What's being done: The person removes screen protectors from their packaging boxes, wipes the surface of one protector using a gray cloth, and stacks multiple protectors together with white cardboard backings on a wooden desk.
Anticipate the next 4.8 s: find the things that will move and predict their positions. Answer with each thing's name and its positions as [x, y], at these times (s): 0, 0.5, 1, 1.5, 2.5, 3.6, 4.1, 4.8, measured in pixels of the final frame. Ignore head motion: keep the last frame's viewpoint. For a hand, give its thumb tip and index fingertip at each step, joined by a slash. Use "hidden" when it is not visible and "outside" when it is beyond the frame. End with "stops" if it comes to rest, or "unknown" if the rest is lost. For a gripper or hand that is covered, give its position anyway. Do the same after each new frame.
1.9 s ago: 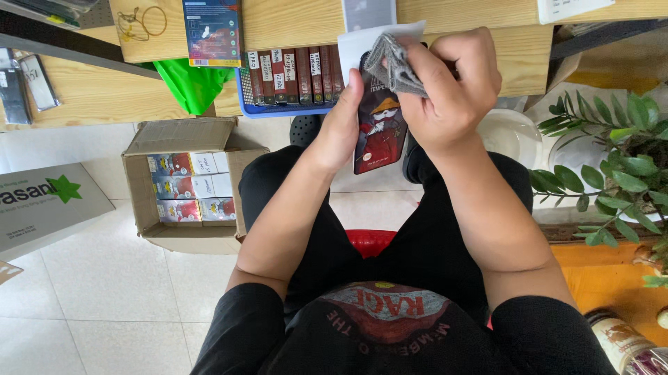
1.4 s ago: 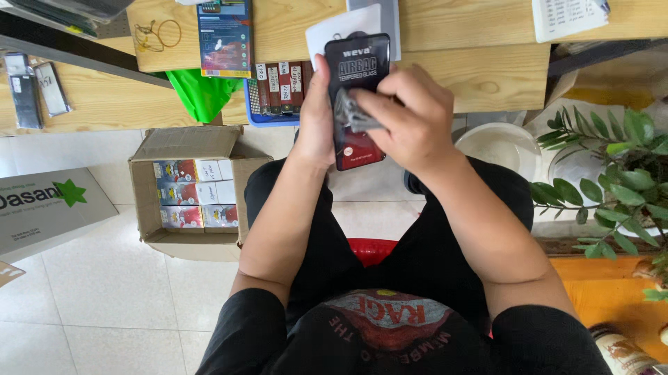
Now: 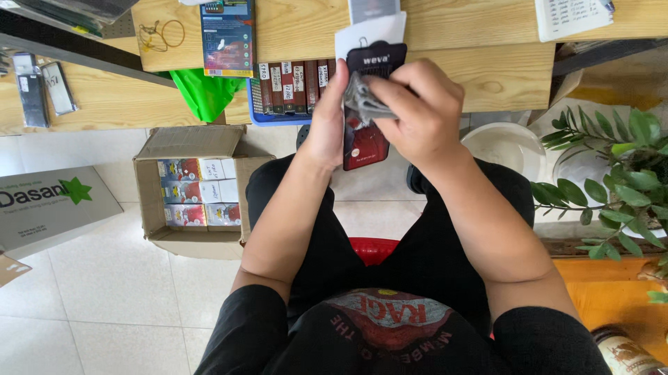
gray cloth: [363, 102] [324, 162] [395, 69] [401, 68] [357, 108] [411, 57] [397, 64] [322, 156]
Weva tempered glass screen protector: [371, 106] [321, 80] [373, 111] [368, 106] [293, 67] [379, 102] [376, 109] [309, 70]
white sleeve with handwritten label: [365, 35] [288, 14] [368, 42] [360, 37] [233, 18] [362, 52] [359, 51] [275, 5]
left hand: [345, 63]/[379, 84] [266, 40]/[347, 37] [341, 70]/[387, 63] [330, 69]/[375, 55] [227, 49]/[308, 17] [361, 78]/[380, 51] [355, 72]/[386, 51] [250, 34]/[331, 22]
right hand: [360, 81]/[372, 77] [330, 138]/[323, 147] [406, 48]/[405, 45] [395, 51]/[407, 52] [347, 102]/[362, 104] [404, 48]/[415, 55] [389, 53]/[400, 50] [328, 134]/[314, 138]

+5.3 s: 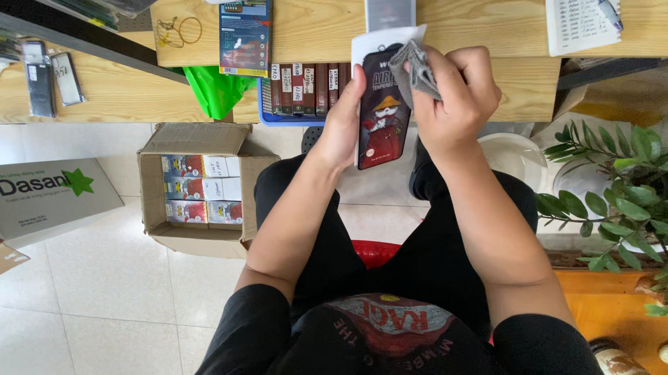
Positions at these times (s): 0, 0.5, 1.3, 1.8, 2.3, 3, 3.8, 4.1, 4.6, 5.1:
gray cloth: [415, 71] [367, 117] [403, 75] [366, 138] [408, 64] [357, 118] [439, 92] [442, 75] [484, 26] [477, 14]
Weva tempered glass screen protector: [383, 107] [380, 90] [383, 100] [333, 74] [374, 86] [309, 65] [336, 81] [343, 82] [354, 89] [335, 72]
white sleeve with handwritten label: [378, 42] [381, 29] [376, 33] [292, 14] [353, 28] hidden hidden [290, 34] [331, 16] outside
left hand: [359, 68]/[404, 63] [346, 51]/[413, 64] [354, 61]/[401, 54] [276, 36]/[358, 22] [339, 57]/[377, 45] [247, 42]/[317, 22] [273, 42]/[358, 26] [283, 42]/[365, 26] [304, 49]/[376, 33] [279, 31]/[358, 14]
right hand: [414, 50]/[421, 51] [373, 93]/[363, 97] [400, 61]/[412, 55] [354, 138]/[368, 122] [402, 55]/[413, 60] [358, 114]/[365, 112] [458, 48]/[454, 52] [455, 46]/[457, 36] [497, 23]/outside [367, 129]/[388, 79]

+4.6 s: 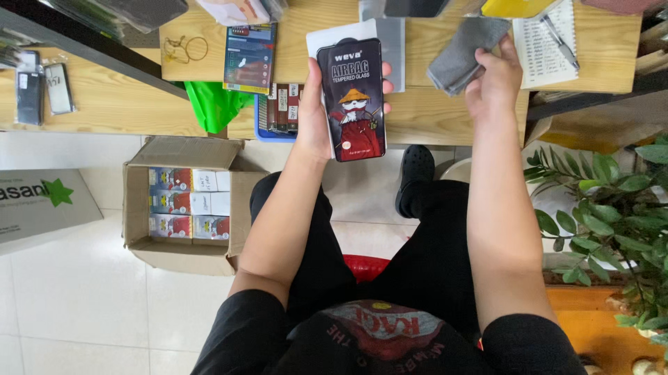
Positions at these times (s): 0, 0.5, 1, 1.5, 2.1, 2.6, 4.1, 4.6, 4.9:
gray cloth: [466, 54] [463, 40] stops
Weva tempered glass screen protector: [354, 100] [337, 84] [334, 88] [348, 93] [357, 100] [356, 103] [371, 128] [374, 154] [371, 140]
white sleeve with handwritten label: [336, 35] [315, 14] [317, 14] [336, 26] [346, 33] [342, 40] [364, 44] [374, 63] [363, 64]
left hand: [311, 62]/[375, 52] [289, 45]/[359, 35] [282, 49]/[364, 47] [301, 54]/[380, 71] [308, 61]/[381, 62] [309, 66]/[383, 63] [324, 76]/[382, 48] [326, 95]/[394, 61] [320, 102]/[395, 70]
right hand: [477, 53]/[495, 22] [364, 137]/[385, 92] [357, 144]/[387, 93] [392, 111]/[385, 90] [393, 112]/[392, 100] [393, 118]/[392, 106] [403, 97]/[399, 103] [417, 108]/[397, 80] [404, 108]/[386, 76]

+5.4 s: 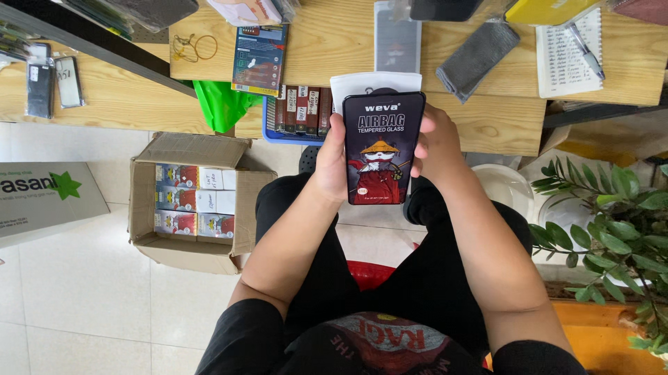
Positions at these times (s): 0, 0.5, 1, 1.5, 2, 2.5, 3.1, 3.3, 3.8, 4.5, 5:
Weva tempered glass screen protector: [381, 148] [377, 140] [375, 135] [380, 132] [411, 161] [433, 156] [526, 95] [543, 93] [520, 94] [487, 96] hidden
white sleeve with handwritten label: [374, 82] [367, 72] [365, 64] [372, 67] [415, 99] [383, 169] [406, 142] [403, 152] [425, 172] [432, 164] [408, 127]
left hand: [338, 113]/[403, 100] [335, 100]/[402, 93] [333, 97]/[401, 87] [345, 96]/[405, 94] [397, 111]/[448, 128] [391, 109]/[445, 132] [413, 123]/[410, 130] [417, 136]/[413, 141] [438, 155]/[439, 159] [434, 139]/[437, 146] [401, 99]/[410, 101]
right hand: [438, 102]/[430, 120] [429, 111]/[408, 116] [399, 127]/[386, 119] [401, 105]/[402, 98] [487, 115]/[435, 75] [495, 141]/[450, 63] [631, 55]/[552, 26] [649, 55]/[558, 22] [626, 52]/[517, 24] [577, 55]/[515, 31] [463, 66]/[427, 81]

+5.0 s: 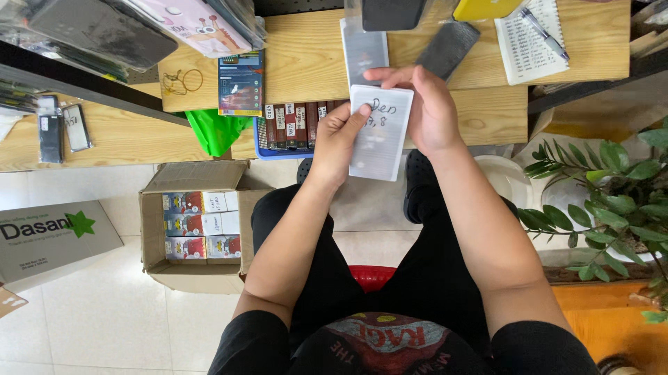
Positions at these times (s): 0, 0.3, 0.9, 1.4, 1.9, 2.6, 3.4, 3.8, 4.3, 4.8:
white sleeve with handwritten label: [378, 132] [347, 108] [365, 61] [347, 75] [355, 76] [360, 74] [348, 96] [358, 97] [392, 81] [381, 89]
stack of sleeved screen protectors: [366, 50] [366, 50] [358, 57] [346, 78] [356, 70] [360, 70] [347, 97] [350, 96] [335, 92] [337, 93]
left hand: [368, 108]/[378, 108] [332, 85]/[342, 86] [363, 89]/[344, 73] [347, 89]/[322, 80] [350, 84]/[329, 60] [370, 81]/[326, 54] [336, 88]/[331, 87] [343, 99]/[361, 92] [344, 110]/[342, 86] [356, 110]/[355, 87]
right hand: [415, 71]/[386, 88] [360, 126]/[363, 121] [378, 71]/[383, 64] [352, 100]/[356, 92] [369, 82]/[368, 76] [367, 79]/[371, 53] [363, 97]/[357, 94] [374, 97]/[382, 85] [401, 85]/[413, 79] [389, 91]/[403, 85]

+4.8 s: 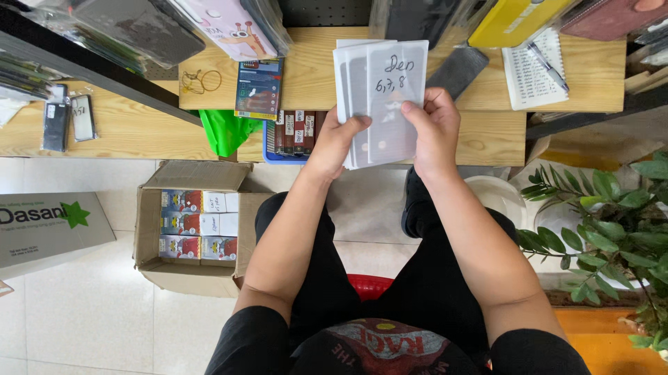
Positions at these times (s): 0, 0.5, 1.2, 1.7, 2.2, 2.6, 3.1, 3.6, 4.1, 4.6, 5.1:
white sleeve with handwritten label: [396, 102] [417, 96] [414, 95] [410, 104] [423, 92] [421, 93] [413, 98] [422, 92] [413, 100] [418, 97] [408, 102]
left hand: [370, 120]/[370, 98] [365, 117]/[363, 99] [367, 125]/[367, 100] [378, 128]/[370, 104] [357, 132]/[358, 109] [362, 134]/[362, 111] [367, 132]/[364, 110] [365, 124]/[365, 106] [370, 124]/[370, 105] [380, 122]/[375, 99] [370, 111]/[372, 110]
right hand: [403, 105]/[416, 100] [410, 96]/[428, 89] [405, 92]/[410, 81] [398, 102]/[401, 94] [419, 90]/[418, 84] [418, 89]/[417, 81] [407, 92]/[412, 83] [419, 93]/[425, 76] [412, 99]/[413, 80] [416, 95]/[417, 77] [404, 91]/[405, 88]

